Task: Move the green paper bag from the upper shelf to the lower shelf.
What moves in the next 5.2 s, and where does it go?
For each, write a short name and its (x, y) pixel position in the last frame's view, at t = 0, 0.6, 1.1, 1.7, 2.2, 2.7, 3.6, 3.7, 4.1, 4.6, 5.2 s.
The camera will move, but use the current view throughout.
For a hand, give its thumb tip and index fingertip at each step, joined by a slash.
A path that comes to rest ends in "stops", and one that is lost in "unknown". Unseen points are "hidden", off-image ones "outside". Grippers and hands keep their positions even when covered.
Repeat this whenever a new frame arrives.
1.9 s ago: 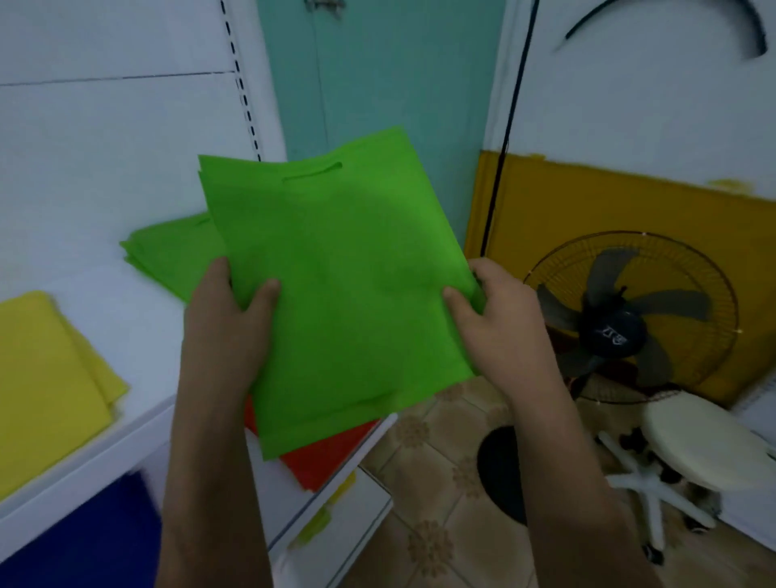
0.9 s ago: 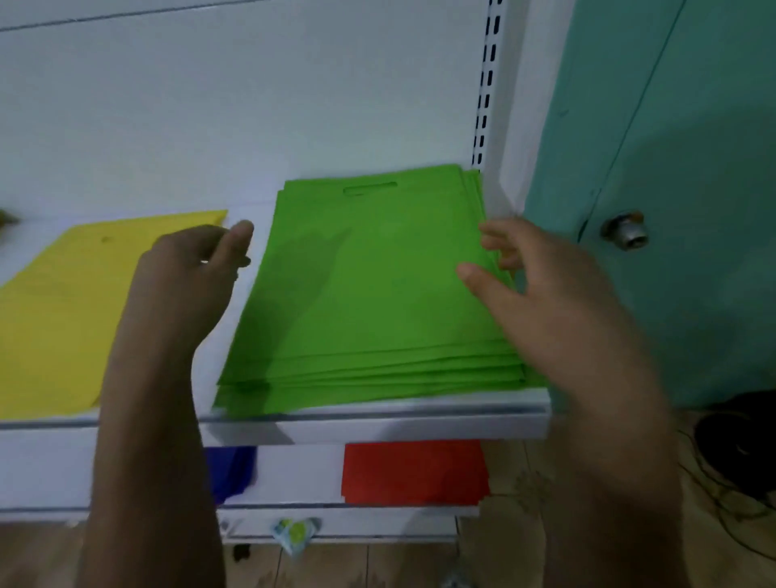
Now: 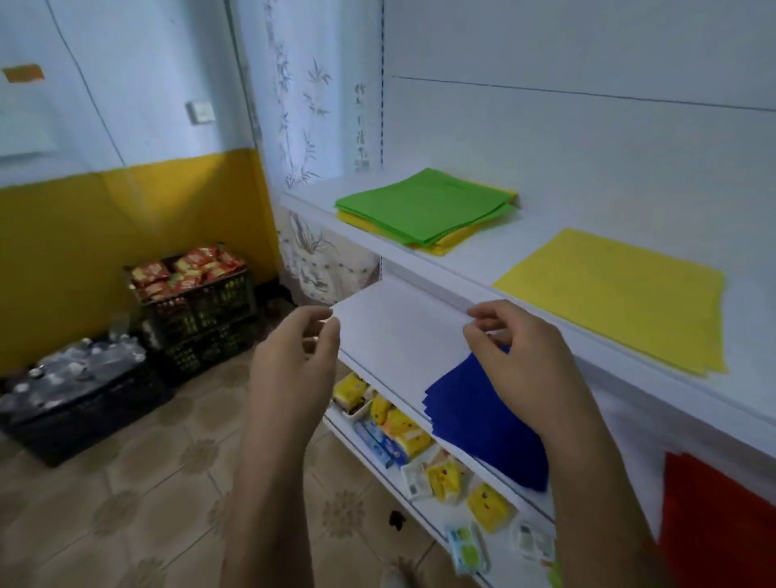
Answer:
green bags with cut-out handles: (424, 202) (424, 202) (424, 202) (415, 203) (409, 202) (405, 202) (377, 179) (374, 185) (413, 208) (617, 356) outside
left hand: (334, 316)/(342, 309) (304, 194)/(308, 197) (390, 181)/(387, 184) (396, 184)/(401, 181) (392, 190)/(400, 186) (391, 186)/(398, 183) (367, 145)/(371, 143) (370, 146)/(375, 148) (420, 169)/(423, 162) (620, 256)/(648, 246) outside
right hand: (470, 323)/(465, 309) (427, 201)/(431, 206) (443, 205)/(457, 213) (447, 209)/(472, 194) (449, 210)/(449, 213) (449, 204)/(457, 197) (415, 205)/(420, 194) (414, 204)/(419, 190) (456, 234)/(457, 229) (767, 495)/(775, 472) outside

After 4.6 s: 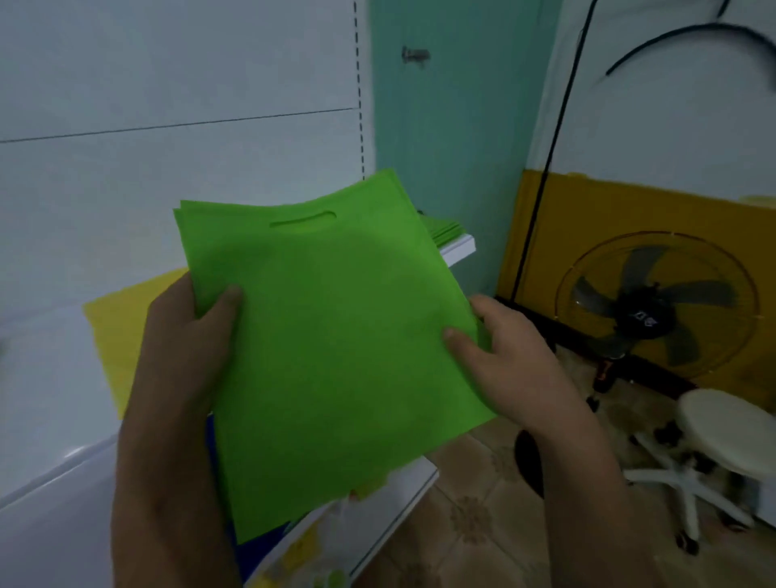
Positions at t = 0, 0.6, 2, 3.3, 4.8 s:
green bags with cut-out handles: (333, 346) (397, 240) (350, 226) stops
left hand: (234, 287)/(243, 266) (344, 203)/(355, 192) (271, 260)/(267, 265) outside outside
right hand: (443, 326)/(433, 315) (466, 221)/(461, 215) (365, 236)/(356, 232) outside outside

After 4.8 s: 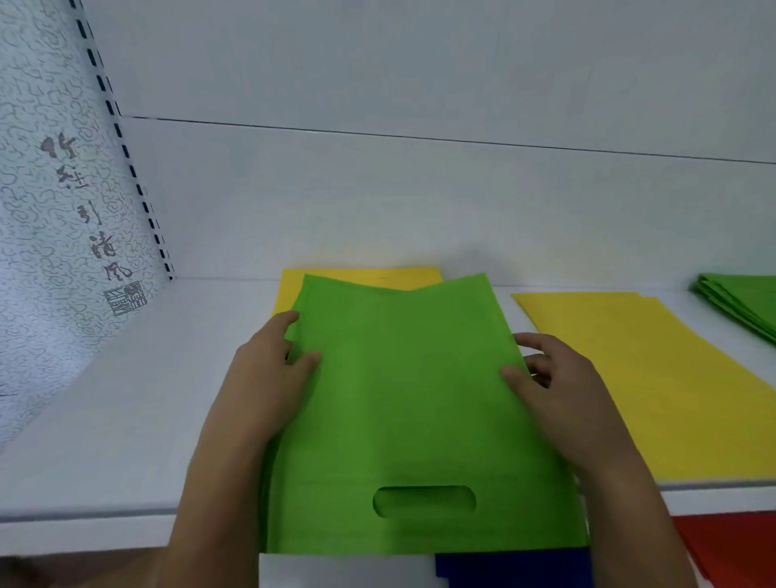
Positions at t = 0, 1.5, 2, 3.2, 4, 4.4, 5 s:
green bags with cut-out handles: (412, 412) (415, 382) (436, 407) outside outside outside outside
left hand: (316, 352)/(297, 308) (341, 349)/(336, 319) (339, 347)/(358, 336) outside outside outside outside
right hand: (504, 367)/(504, 337) (516, 392)/(506, 390) (581, 410)/(558, 382) unknown

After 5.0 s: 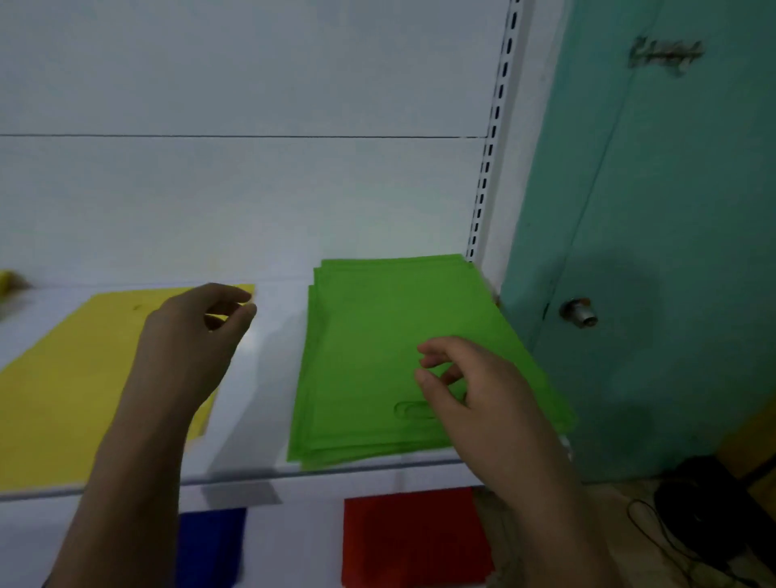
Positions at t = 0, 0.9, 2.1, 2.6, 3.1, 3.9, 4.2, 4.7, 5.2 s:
single green bag: outside outside outside outside outside (318, 453) (394, 374) (394, 372) outside
left hand: (249, 306)/(252, 299) outside outside unknown
right hand: (415, 368)/(412, 339) outside outside outside outside (474, 570)/(458, 557) (516, 392)/(509, 390) (502, 360)/(517, 332) (397, 378)/(394, 359)

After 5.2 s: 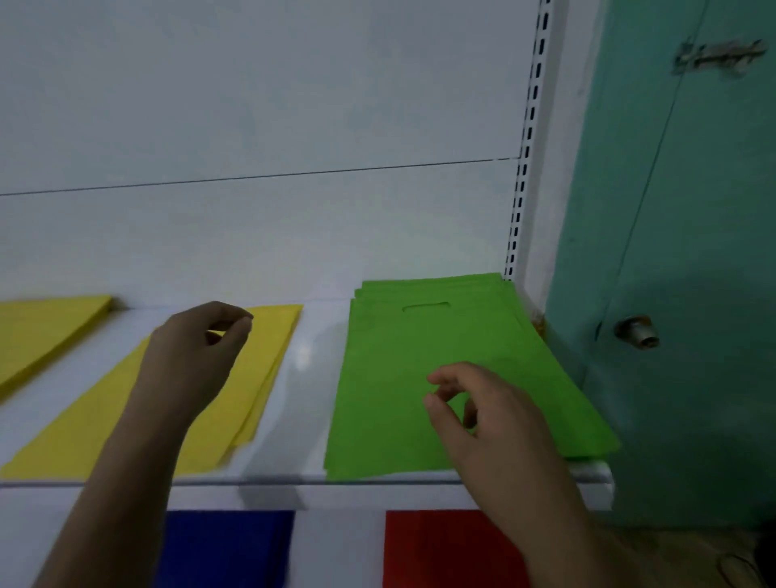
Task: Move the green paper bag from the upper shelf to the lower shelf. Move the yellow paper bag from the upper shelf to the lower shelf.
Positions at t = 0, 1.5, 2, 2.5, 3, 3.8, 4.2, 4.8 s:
yellow bag: (36, 333) (36, 333) (76, 383) (84, 385) (61, 391) (10, 412) (4, 417) outside
left hand: (245, 320)/(252, 320) outside outside outside outside outside outside outside
right hand: (423, 392)/(421, 374) outside outside outside/(4, 394) outside outside outside outside

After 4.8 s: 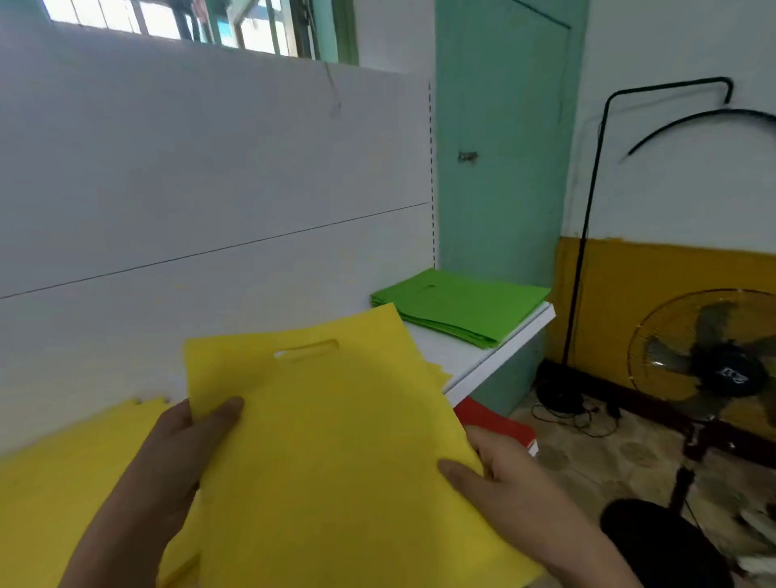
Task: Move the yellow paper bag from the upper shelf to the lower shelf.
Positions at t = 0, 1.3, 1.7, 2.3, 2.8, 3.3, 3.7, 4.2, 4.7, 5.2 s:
yellow bag: (339, 467) (349, 376) (342, 397) (340, 385) stops
yellow bag: (67, 485) (67, 485) (67, 485) (67, 485) (67, 485) (67, 485) (67, 485) (105, 555) (122, 545) (166, 538)
left hand: (240, 400)/(254, 400) (266, 346)/(241, 354) (270, 374)/(235, 374) (199, 390)/(208, 394) outside outside outside outside outside outside
right hand: (438, 457)/(427, 457) (397, 333)/(402, 334) (385, 363)/(382, 339) (341, 381)/(332, 373) (181, 477)/(211, 460) (179, 496)/(196, 451) (170, 487)/(199, 487) (140, 497)/(151, 492) (154, 518)/(144, 502) (181, 492)/(193, 506)

